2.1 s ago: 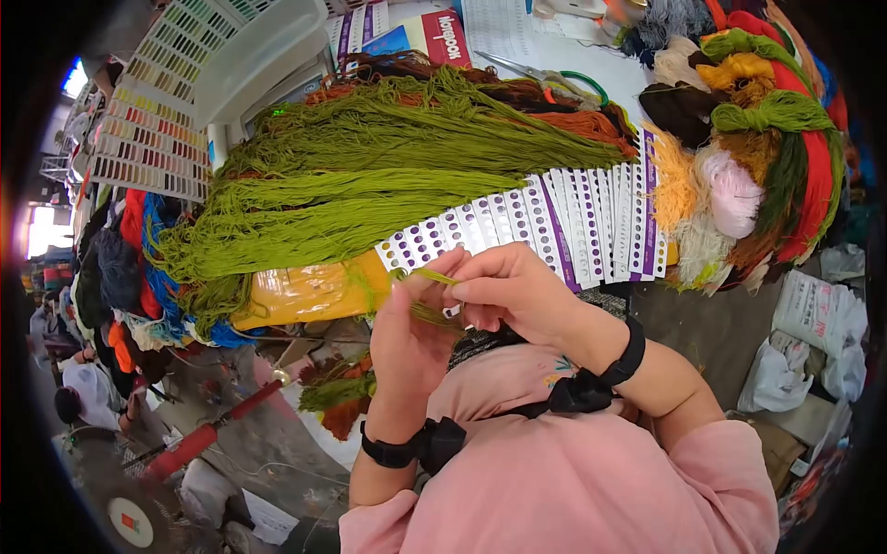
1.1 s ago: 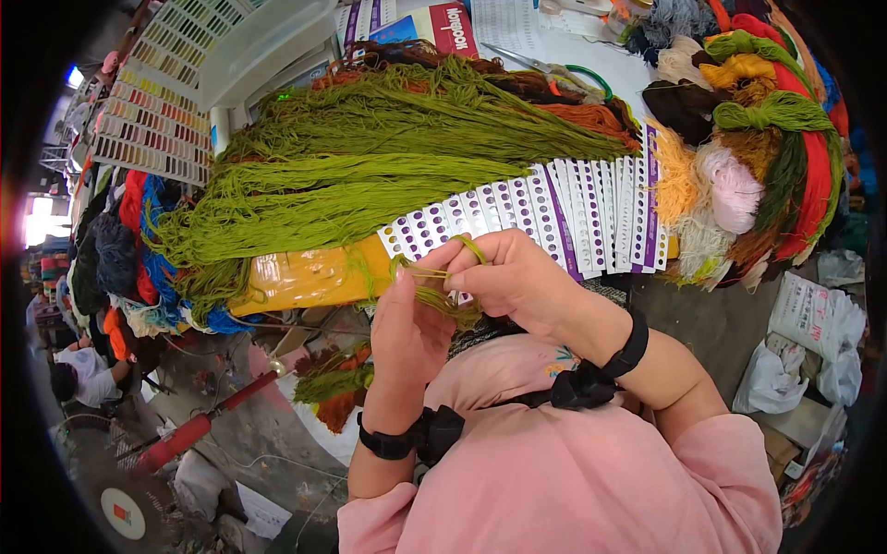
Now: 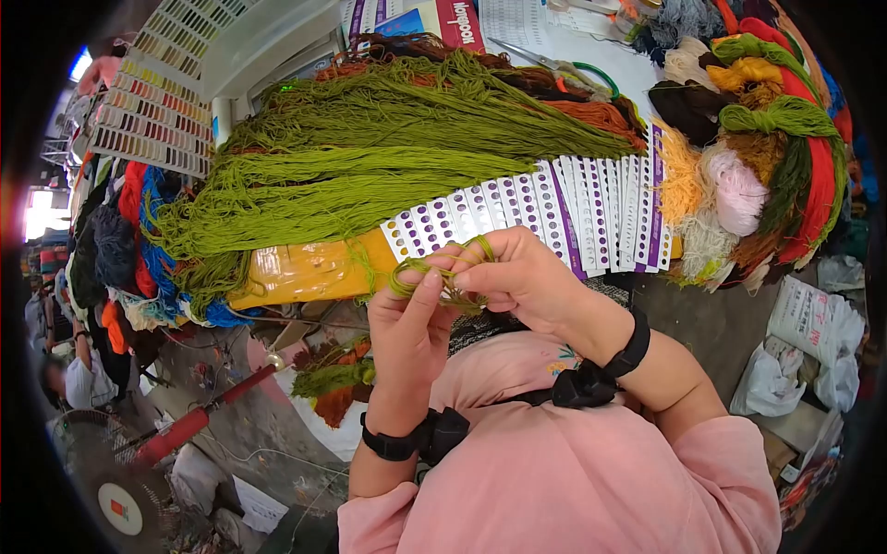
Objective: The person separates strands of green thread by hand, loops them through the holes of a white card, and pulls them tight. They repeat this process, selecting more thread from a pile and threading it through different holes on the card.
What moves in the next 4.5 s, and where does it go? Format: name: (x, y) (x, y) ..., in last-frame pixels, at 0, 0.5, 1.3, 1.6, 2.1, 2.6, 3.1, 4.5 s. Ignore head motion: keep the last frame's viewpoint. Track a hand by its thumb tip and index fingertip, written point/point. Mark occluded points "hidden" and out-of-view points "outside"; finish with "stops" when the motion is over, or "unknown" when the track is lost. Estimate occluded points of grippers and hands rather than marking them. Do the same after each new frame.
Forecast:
bunch of green thread strands: (441, 274) (446, 267) (449, 268) (451, 270) (461, 252) (581, 165) (749, 124) (636, 137)
left hand: (430, 279)/(435, 260) (422, 272)/(436, 256) (399, 262)/(451, 237) (400, 260)/(453, 235) (368, 281)/(415, 293) (275, 262)/(273, 280) (175, 377)/(177, 369) (540, 153)/(539, 162)
right hand: (462, 277)/(461, 281) (463, 272)/(459, 272) (449, 275)/(442, 278) (453, 275)/(445, 275) (485, 269)/(483, 271) (721, 139)/(706, 117) unknown

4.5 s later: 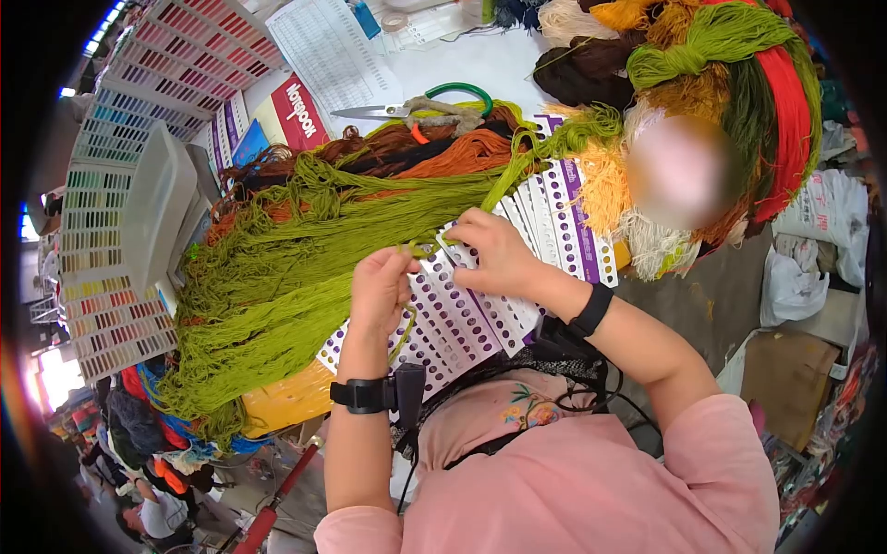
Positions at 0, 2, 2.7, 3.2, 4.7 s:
green thread skein: (700, 48) (783, 42) (268, 542) (268, 512) (312, 492)
left hand: (408, 250)/(410, 261) (252, 439)/(262, 428) (343, 519)/(318, 487) (297, 503)/(291, 488) (239, 487)/(256, 485)
right hand: (462, 272)/(453, 239) (715, 67)/(708, 56) (343, 537)/(324, 515) (295, 504)/(293, 500) (347, 508)/(345, 504)

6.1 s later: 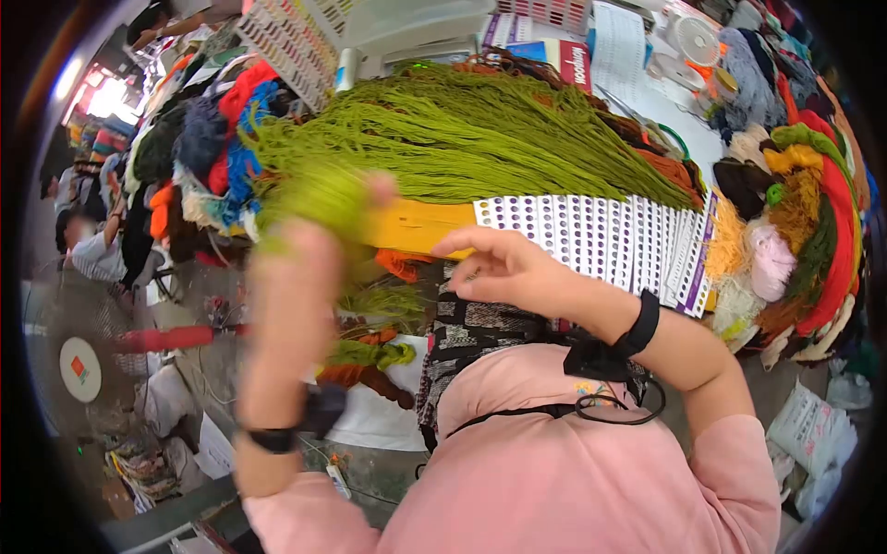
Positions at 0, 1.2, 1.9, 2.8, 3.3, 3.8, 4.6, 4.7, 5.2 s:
green thread skein: (322, 222) (569, 251) (567, 250) (547, 248) (531, 274) (566, 266) stops
bunch of green thread strands: hidden hidden hidden hidden hidden (600, 271) (605, 263) (604, 261) (605, 253)
left hand: (319, 239)/(336, 195) (603, 244)/(609, 275) (546, 213)/(590, 219) (523, 193)/(554, 202) (539, 251)/(569, 254) (582, 261)/(598, 261) (573, 244)/(601, 248) (576, 242)/(604, 246) (570, 237)/(598, 241)
right hand: (462, 296)/(436, 259) (638, 351)/(615, 354) (598, 292)/(557, 329) (579, 316)/(562, 298) (571, 279)/(561, 282) (614, 275)/(607, 277) (594, 270)/(587, 273) (588, 271)/(583, 271) (592, 264)/(590, 263)

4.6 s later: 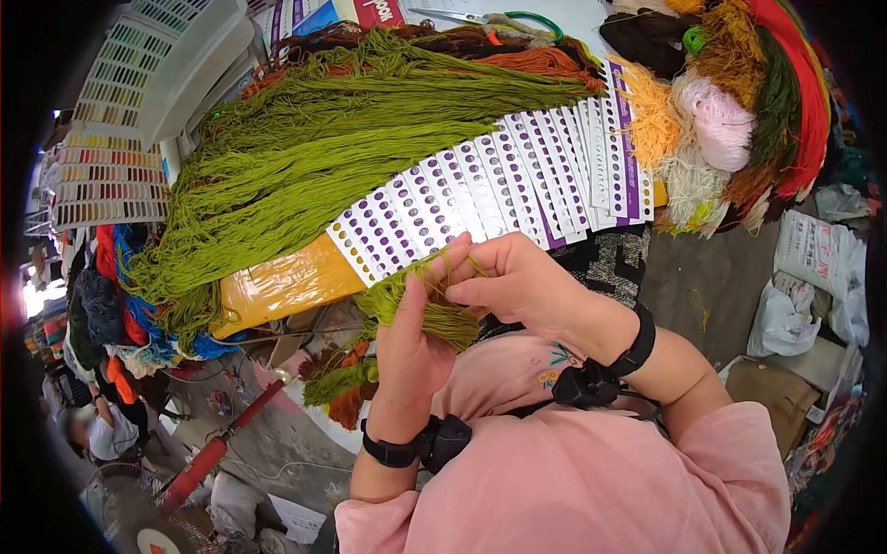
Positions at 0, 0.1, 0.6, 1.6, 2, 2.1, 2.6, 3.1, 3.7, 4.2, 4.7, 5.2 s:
green thread skein: (416, 307) (415, 309) (411, 311) (399, 319) (403, 328) (402, 329) (401, 329) (400, 327) (406, 330) (407, 329) (399, 328) (384, 331)
bunch of green thread strands: (468, 267) (464, 268) (458, 260) (453, 273) (458, 272) (453, 270) (451, 289) (455, 275) (453, 298) (455, 283) (450, 280) (448, 284)
left hand: (408, 273)/(458, 244) (408, 272)/(460, 242) (395, 273)/(447, 241) (401, 305)/(436, 276) (376, 299)/(426, 271) (370, 297)/(428, 262) (370, 297)/(431, 254) (374, 302)/(431, 278) (382, 307)/(438, 278) (377, 303)/(430, 275) (420, 320)/(413, 289) (401, 335)/(409, 309)
right hand: (454, 289)/(448, 294) (446, 295)/(442, 296) (444, 289)/(442, 288) (462, 295)/(456, 298) (462, 287)/(449, 289) (459, 290)/(442, 292) (441, 332)/(432, 327) (461, 306)/(456, 308) (441, 332)/(433, 328) (452, 315)/(447, 314) (449, 311)/(434, 307) (463, 311)/(457, 310)

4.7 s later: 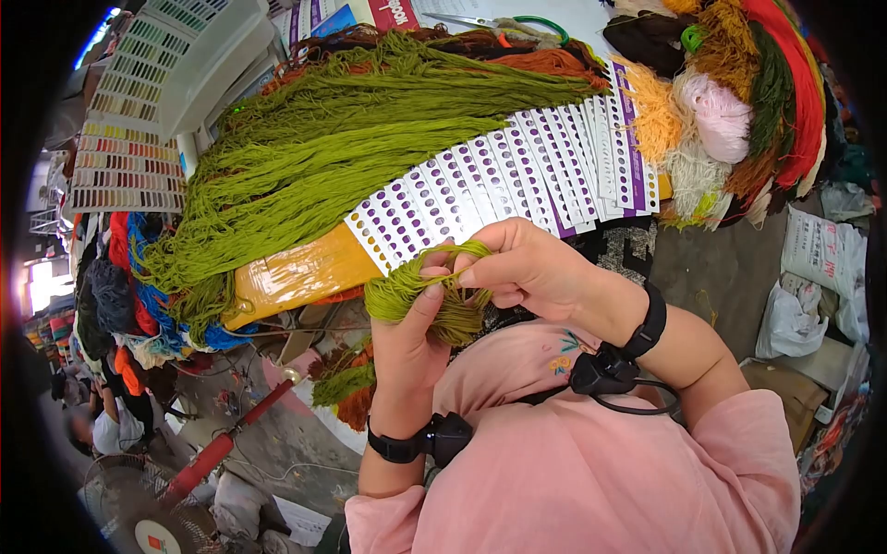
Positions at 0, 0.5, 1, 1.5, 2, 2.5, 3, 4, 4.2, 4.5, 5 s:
green thread skein: (419, 298) (404, 297) (370, 316) (324, 360) (468, 137) (467, 137) (475, 123) (457, 133) (345, 199) (270, 251) (426, 219)
bunch of green thread strands: (468, 251) (467, 251) (507, 236) (674, 84) (604, 64) (591, 71) (586, 72) (567, 94) (420, 118) (377, 113) hidden
white card with punched holes: hidden hidden hidden hidden (567, 157) (568, 161) (555, 158) (558, 167) (556, 174) (551, 175) hidden
left hand: (439, 290)/(433, 261) (421, 301)/(429, 277) (284, 299)/(292, 285) (195, 416)/(201, 414) (499, 115)/(505, 122) (530, 132)/(526, 144) (528, 121)/(528, 126) (483, 100)/(474, 118) (284, 124)/(286, 142) (190, 161)/(200, 157) (392, 186)/(452, 165)
right hand: (468, 279)/(453, 275) (481, 278)/(475, 277) (617, 200)/(593, 198) unknown

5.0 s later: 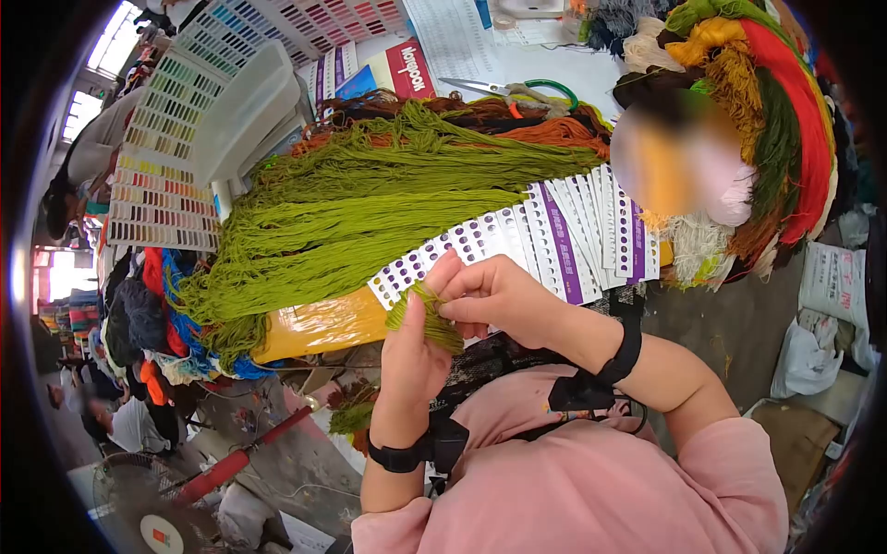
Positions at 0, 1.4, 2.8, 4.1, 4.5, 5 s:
green thread skein: (427, 316) (416, 336) (426, 336) (416, 336) (396, 349) (310, 384)
bunch of green thread strands: hidden (464, 297) (459, 297) (461, 295) (492, 342) (689, 162)
left hand: (399, 289)/(451, 265) (381, 307)/(441, 289) (408, 307)/(453, 277) (407, 325)/(431, 302) (369, 323)/(377, 342) (210, 408)/(213, 404)
right hand: (447, 305)/(444, 313) (466, 316)/(466, 321) (447, 325)/(440, 326) (468, 323)/(465, 325) (541, 326)/(536, 331) (813, 92)/(812, 95)

